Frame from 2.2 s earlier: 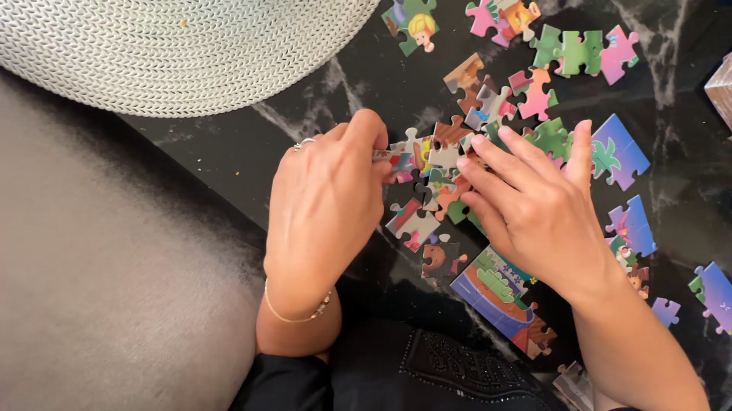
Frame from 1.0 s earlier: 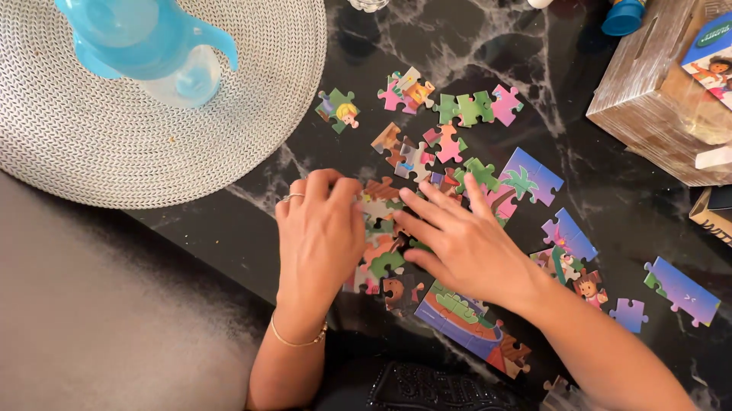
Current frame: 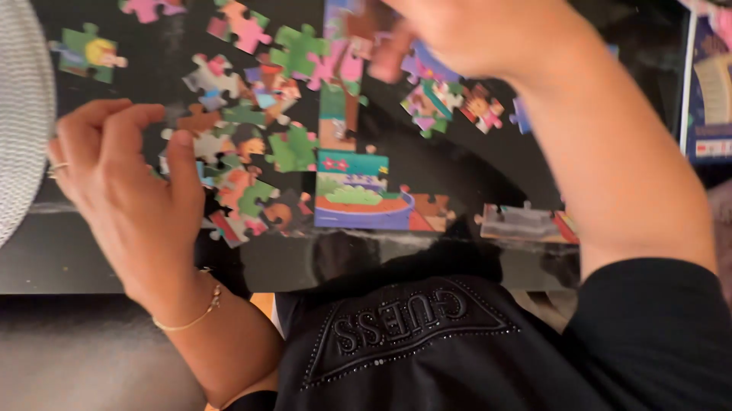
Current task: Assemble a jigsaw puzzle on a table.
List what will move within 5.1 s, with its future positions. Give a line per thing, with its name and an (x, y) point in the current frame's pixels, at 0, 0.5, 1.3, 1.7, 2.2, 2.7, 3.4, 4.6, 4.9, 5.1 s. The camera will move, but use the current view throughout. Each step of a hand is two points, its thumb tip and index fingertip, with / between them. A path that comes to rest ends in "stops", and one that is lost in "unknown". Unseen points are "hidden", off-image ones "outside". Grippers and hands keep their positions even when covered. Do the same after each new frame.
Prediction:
brown and tan edge piece: (389, 55) (456, 208) (428, 206) (441, 200) (435, 206) stops
puzzle border section with gray rocks: (520, 223) hidden hidden (483, 208) (475, 211) (465, 210) (489, 213) stops
left hand: (176, 160)/(158, 135) (423, 167)/(426, 157) (430, 185)/(432, 178) (447, 192)/(426, 172) (446, 199)/(425, 177) (447, 195)/(423, 179) (472, 205)/(449, 187) (475, 219)/(453, 195) (429, 249)/(414, 211) (329, 201)/(306, 166)
right hand: outside/(354, 24) (481, 208)/(468, 170) (458, 203)/(455, 198) (495, 230)/(494, 184) (486, 227)/(493, 190) (476, 220)/(472, 192) (503, 225)/(509, 195) (536, 201)/(551, 152) (473, 217)/(462, 163) (384, 184)/(365, 128)

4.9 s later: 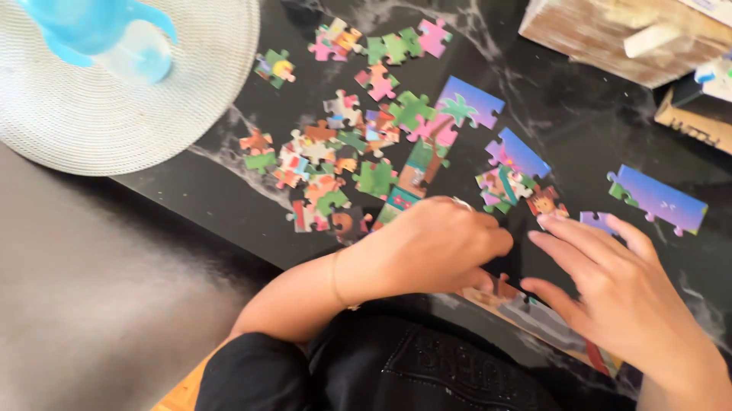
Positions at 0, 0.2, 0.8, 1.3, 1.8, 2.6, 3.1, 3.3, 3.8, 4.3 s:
white piece with teal stripe: (507, 184) (507, 184) (507, 184) (507, 184) (507, 184) (549, 184) (554, 218) (560, 222) (566, 220) (550, 231)
pink piece with small green tip: (525, 159) (525, 159) (525, 159) (525, 159) (525, 159) (525, 159) (525, 145) (519, 154) (520, 149) (511, 146)
green foliage piece: (411, 111) (411, 111) (373, 93) (373, 94) (371, 80) (391, 71) stops
pink piece with leafy branch: hidden hidden (413, 89) (427, 78) stops
left hand: (487, 292)/(486, 254) (422, 216)/(417, 182) (363, 143)/(359, 110) (365, 138)/(364, 97) (370, 139)/(365, 87) (499, 192)/(523, 147) (504, 181)/(523, 139) (507, 177)/(512, 134) (510, 159)/(500, 141) (506, 139)/(515, 118)
right hand: (533, 287)/(539, 235) (466, 223)/(469, 174) (385, 141)/(375, 112) (431, 125)/(424, 100) (532, 109)/(514, 79) (543, 211)/(558, 180) (542, 236)/(566, 218) (585, 225)/(594, 206) (578, 226)/(598, 223) (550, 250)/(563, 222)

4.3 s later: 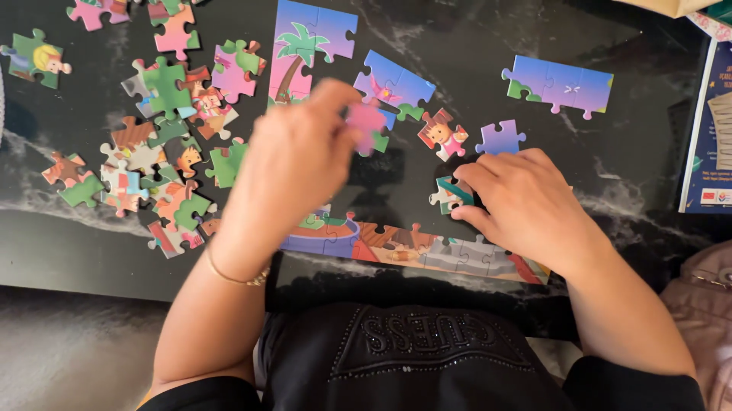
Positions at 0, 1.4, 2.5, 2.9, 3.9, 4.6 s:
pink piece with small green tip: (365, 126) (403, 184) stops
sky section with pink bird: (396, 85) (437, 67) (492, 61) (505, 62) (496, 60) (435, 63)
sky section with green bush: (542, 82) (530, 74) (527, 67) (530, 70) (535, 71) (537, 71)
left hand: (352, 122)/(349, 95) (427, 87)/(451, 35) (485, 66)/(484, 66) (504, 54)/(469, 64) (477, 76)/(462, 80) (405, 24)/outside
right hand: (459, 216)/(461, 181) (527, 112)/(535, 59) (531, 88)/(527, 65) (531, 92)/(523, 67) (531, 98)/(525, 76) (517, 134)/(525, 96)

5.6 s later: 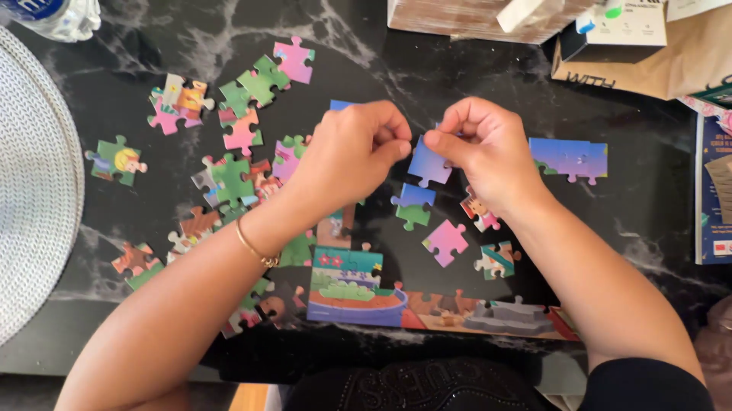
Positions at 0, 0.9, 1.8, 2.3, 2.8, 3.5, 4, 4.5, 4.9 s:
blue-purple gradient edge piece: (431, 161) (413, 129) (407, 139) (406, 142) hidden hidden hidden hidden (363, 121)
sky section with pink bird: hidden hidden (445, 148) (444, 146) (436, 146) (443, 143) (454, 133) (451, 137) hidden
sky section with green bush: (556, 158) (556, 158) (556, 158) hidden hidden hidden (536, 148) (491, 137) (487, 135)
blue-purple corner piece: (594, 160) (594, 160) (594, 160) (594, 160) (594, 160) (594, 160) (587, 151) (581, 141) (584, 138)
left hand: (408, 149)/(401, 140) (382, 123)/(379, 113) (393, 130)/(391, 128) (387, 132)/(393, 127) (404, 135)/(392, 128) (404, 146)/(415, 129) (420, 132)/(440, 127) (426, 138)/(426, 143) (421, 134)/(426, 136)
right hand: (429, 138)/(441, 133) (430, 117)/(434, 108) (441, 157)/(444, 130) (435, 175)/(443, 132) (436, 171)/(433, 133) (465, 166)/(455, 140) (531, 174)/(529, 130) (483, 167)/(476, 145) (480, 167)/(470, 150)

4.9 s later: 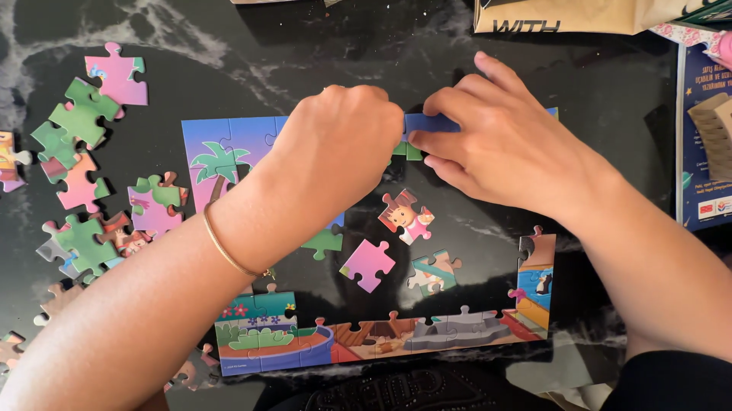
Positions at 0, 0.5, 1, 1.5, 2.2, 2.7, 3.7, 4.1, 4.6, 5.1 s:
sky section with green bush: (428, 130) (453, 147) (453, 147) (453, 147) (453, 147) (453, 147) (485, 157) (493, 153) (486, 147) (480, 152)
blue-purple corner piece: (551, 114) (537, 137) (509, 141) (510, 140) (506, 142) (511, 150) (537, 166) (549, 154) (520, 149) (518, 155)
left hand: (356, 137)/(362, 138) (385, 144)/(368, 137) (398, 167)/(394, 128) (388, 159)/(397, 125) (398, 167)/(407, 122) (403, 148)/(412, 113) (443, 168)/(475, 159) (470, 165)/(484, 153) (464, 164)/(483, 152) (448, 165)/(458, 161)
right hand: (434, 165)/(418, 147) (550, 150)/(551, 84) (500, 169)/(503, 124) (501, 146)/(508, 123) (497, 145)/(498, 124) (551, 128)/(545, 100) (531, 183)/(547, 138) (549, 151)/(545, 133) (527, 146)/(525, 126) (510, 160)/(519, 130)

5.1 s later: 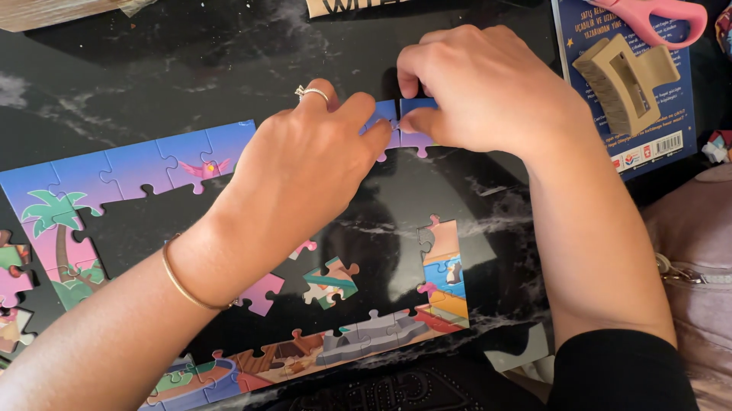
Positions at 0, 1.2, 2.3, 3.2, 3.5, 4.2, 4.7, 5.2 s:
sky section with green bush: (381, 123) (364, 113) stops
blue-purple corner piece: (417, 122) (422, 100) stops
dark piece with brown cartoon face: hidden outside outside outside (161, 307) (443, 169) (439, 173) (440, 180)
left hand: (342, 146)/(352, 139) outside outside outside outside (442, 281)/(437, 247) (454, 283)/(445, 232) (454, 283)/(444, 238)
right hand: (417, 127)/(420, 90) (157, 339)/(114, 301) outside/(1, 389) outside (186, 335)/(121, 309) (458, 169)/(447, 155) (450, 172)/(435, 148) (467, 169)/(458, 121)

